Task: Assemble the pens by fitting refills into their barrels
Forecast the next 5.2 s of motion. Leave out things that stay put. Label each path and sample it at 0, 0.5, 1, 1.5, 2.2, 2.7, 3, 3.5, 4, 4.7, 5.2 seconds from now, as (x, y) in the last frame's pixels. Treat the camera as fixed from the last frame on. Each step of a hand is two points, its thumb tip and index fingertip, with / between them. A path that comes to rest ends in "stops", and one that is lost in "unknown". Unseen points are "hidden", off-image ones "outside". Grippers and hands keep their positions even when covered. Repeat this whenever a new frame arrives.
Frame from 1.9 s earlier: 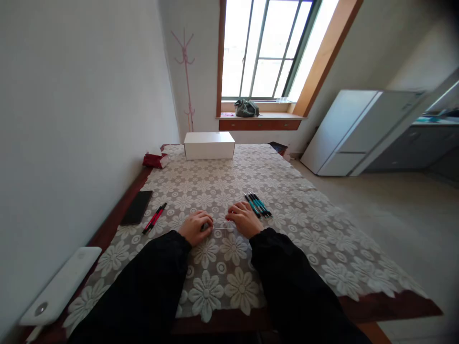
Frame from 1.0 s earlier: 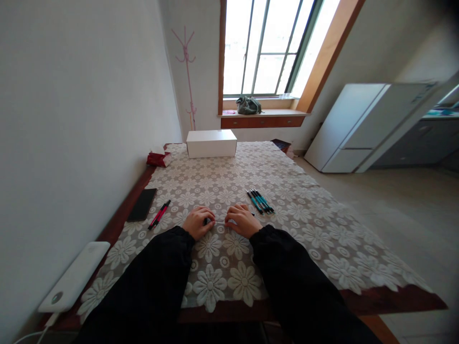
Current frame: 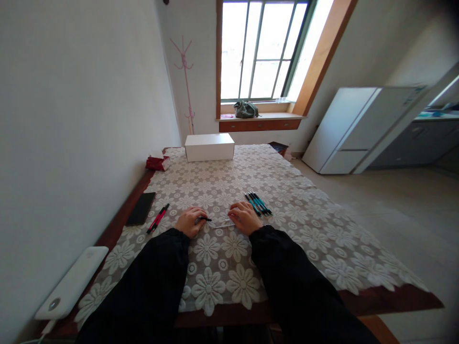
left hand: (205, 221)/(208, 220) (203, 216)/(208, 216) (202, 218)/(206, 214) (203, 216)/(206, 213) (205, 220)/(209, 217) (206, 221)/(210, 220) (211, 228)/(211, 227) (211, 225)/(212, 225) (214, 224)/(214, 225) (207, 220)/(210, 218) (208, 221)/(212, 219)
right hand: (230, 216)/(228, 217) (229, 215)/(228, 216) (229, 214)/(228, 215) (230, 213)/(228, 214) (230, 214)/(228, 215) (228, 224)/(227, 224) (228, 225)/(227, 225) (226, 222)/(226, 223) (222, 225)/(219, 227) (226, 220)/(225, 222) (226, 220)/(224, 222)

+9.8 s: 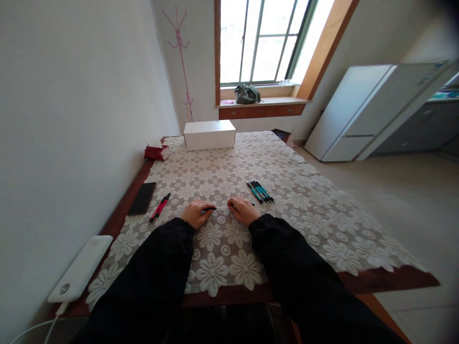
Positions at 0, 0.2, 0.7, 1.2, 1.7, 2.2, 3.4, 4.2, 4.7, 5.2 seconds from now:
pink pen barrel: (245, 203) (245, 203) (245, 203) (245, 203) (245, 203) (245, 203) hidden (242, 201) (236, 208) (228, 210)
right hand: (230, 207)/(228, 209) (229, 207)/(228, 210) (229, 207)/(228, 210) (229, 208)/(228, 208) (229, 208)/(228, 208) (228, 206)/(227, 208) (230, 208)/(227, 208) (238, 204)/(236, 204) (231, 211)/(230, 211) (220, 214)/(220, 215)

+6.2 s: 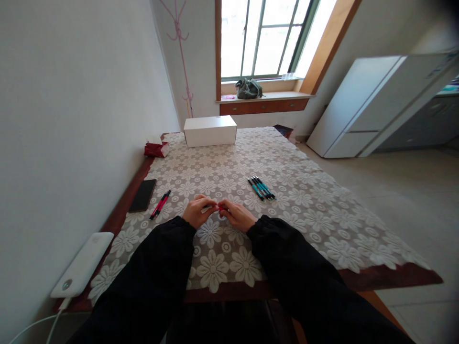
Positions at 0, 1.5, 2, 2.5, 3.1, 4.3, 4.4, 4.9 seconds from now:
pink pen barrel: (224, 208) (237, 206) (237, 201) (239, 201) (235, 200) (234, 201) (233, 201) (231, 206)
right hand: (222, 213)/(218, 210) (233, 195)/(235, 189) (233, 195)/(232, 192) (232, 198)/(231, 195) (229, 201)/(227, 200) (234, 204)/(230, 203) (233, 205)/(229, 203) (228, 209)/(225, 206)

